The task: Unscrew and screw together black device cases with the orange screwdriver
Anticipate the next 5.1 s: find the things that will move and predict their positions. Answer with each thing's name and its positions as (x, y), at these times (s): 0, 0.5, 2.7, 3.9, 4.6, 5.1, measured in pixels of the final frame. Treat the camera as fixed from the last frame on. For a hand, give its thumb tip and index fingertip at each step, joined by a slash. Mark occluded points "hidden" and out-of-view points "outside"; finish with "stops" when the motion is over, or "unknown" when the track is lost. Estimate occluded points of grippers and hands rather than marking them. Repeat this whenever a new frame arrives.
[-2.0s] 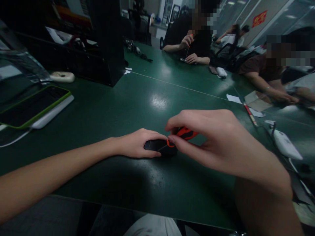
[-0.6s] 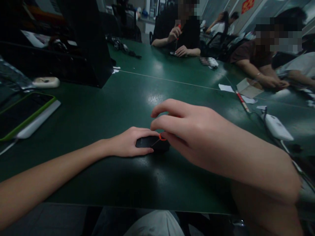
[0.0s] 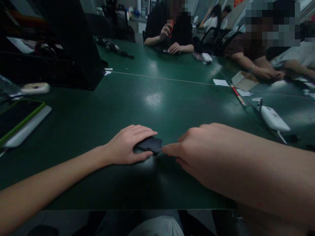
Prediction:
orange and black screwdriver: (164, 149) hidden (167, 156) (186, 140) (184, 146) (186, 146)

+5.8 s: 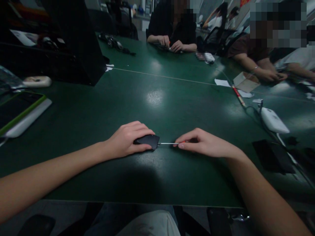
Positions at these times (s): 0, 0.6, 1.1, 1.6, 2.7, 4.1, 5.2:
orange and black screwdriver: (178, 144) (174, 147) (176, 145) (175, 148) (160, 139) (160, 130) (160, 131)
black case cover: (147, 140) (147, 141) (147, 140) (146, 140) (147, 139) (145, 135) (144, 135)
left hand: (152, 146)/(155, 136) (151, 146)/(155, 136) (152, 146)/(154, 136) (151, 146)/(154, 135) (151, 146)/(154, 134) (143, 143)/(147, 129) (143, 140)/(147, 129)
right hand: (178, 146)/(173, 148) (186, 154)/(179, 153) (184, 149)/(176, 144) (173, 148)/(171, 154) (162, 141)/(161, 138) (165, 129)/(162, 127) (161, 132)/(158, 131)

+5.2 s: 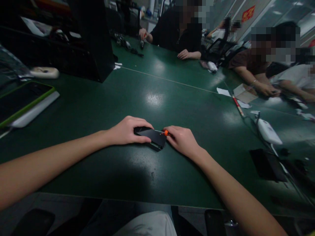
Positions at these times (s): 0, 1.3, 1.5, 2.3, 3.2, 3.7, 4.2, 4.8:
black case cover: (151, 136) (148, 119) (149, 119) (150, 122) (156, 134) (261, 123) (252, 134) (252, 135)
black case base with green circuit board: (152, 144) (148, 138) (147, 139) (252, 131) (253, 137) stops
left hand: (151, 141)/(154, 130) (146, 112)/(145, 121) (146, 112)/(145, 121) (146, 115)/(148, 123) (152, 135)/(159, 133) (152, 132)/(157, 131) (151, 131)/(155, 131) (151, 131)/(154, 134)
right hand: (166, 135)/(163, 133) (151, 153)/(153, 130) (150, 151)/(149, 132) (252, 124)/(261, 131) (164, 139)/(155, 134) (259, 124)/(264, 124) (255, 133)/(258, 132) (256, 132)/(258, 133)

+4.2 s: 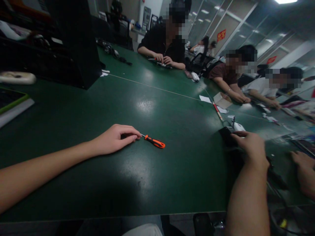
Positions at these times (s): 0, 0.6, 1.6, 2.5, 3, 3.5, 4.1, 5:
orange and black screwdriver: (151, 140) (151, 140) (151, 140) (151, 140) (151, 140) (151, 140) (151, 140) (161, 131)
closed black device case: (236, 164) (236, 164) (236, 164) (239, 168) (156, 124) (135, 131) (136, 134) (137, 140)
left hand: (138, 138)/(142, 138) (137, 138)/(141, 141) (138, 140)/(140, 142) (138, 139)/(142, 141) (136, 134)/(141, 136) (134, 131)/(140, 121) (136, 135)/(142, 128) (136, 144)/(146, 134)
right hand: (231, 135)/(234, 134) (232, 134)/(234, 135) (223, 135)/(226, 130) (236, 160)/(244, 165) (165, 129)/(170, 127) (140, 145)/(144, 134) (152, 139)/(158, 137) (155, 135)/(164, 118)

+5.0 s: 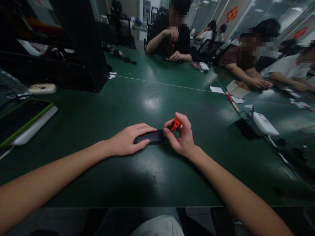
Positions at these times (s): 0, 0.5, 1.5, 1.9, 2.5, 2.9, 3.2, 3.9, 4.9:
orange and black screwdriver: (173, 127) (175, 124) (172, 135) (153, 155) (169, 127) (175, 115) (178, 116) (162, 141) (176, 117)
right hand: (167, 131)/(175, 113) (168, 129)/(177, 111) (167, 139)/(181, 136) (144, 176)/(147, 153) (164, 132)/(176, 118) (167, 120)/(188, 97) (170, 121)/(192, 100) (160, 142)/(164, 138) (166, 126)/(191, 98)

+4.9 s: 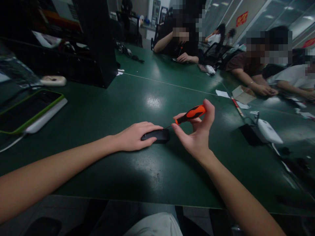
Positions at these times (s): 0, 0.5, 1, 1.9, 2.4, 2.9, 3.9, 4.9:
orange and black screwdriver: (185, 117) (186, 117) (185, 119) (185, 119) (187, 123) (181, 126) stops
right hand: (174, 126)/(203, 100) (175, 126)/(201, 100) (174, 128)/(200, 103) (175, 127)/(198, 102) (176, 130)/(209, 114) (171, 133)/(202, 113) (170, 134)/(202, 114) (172, 131)/(193, 112)

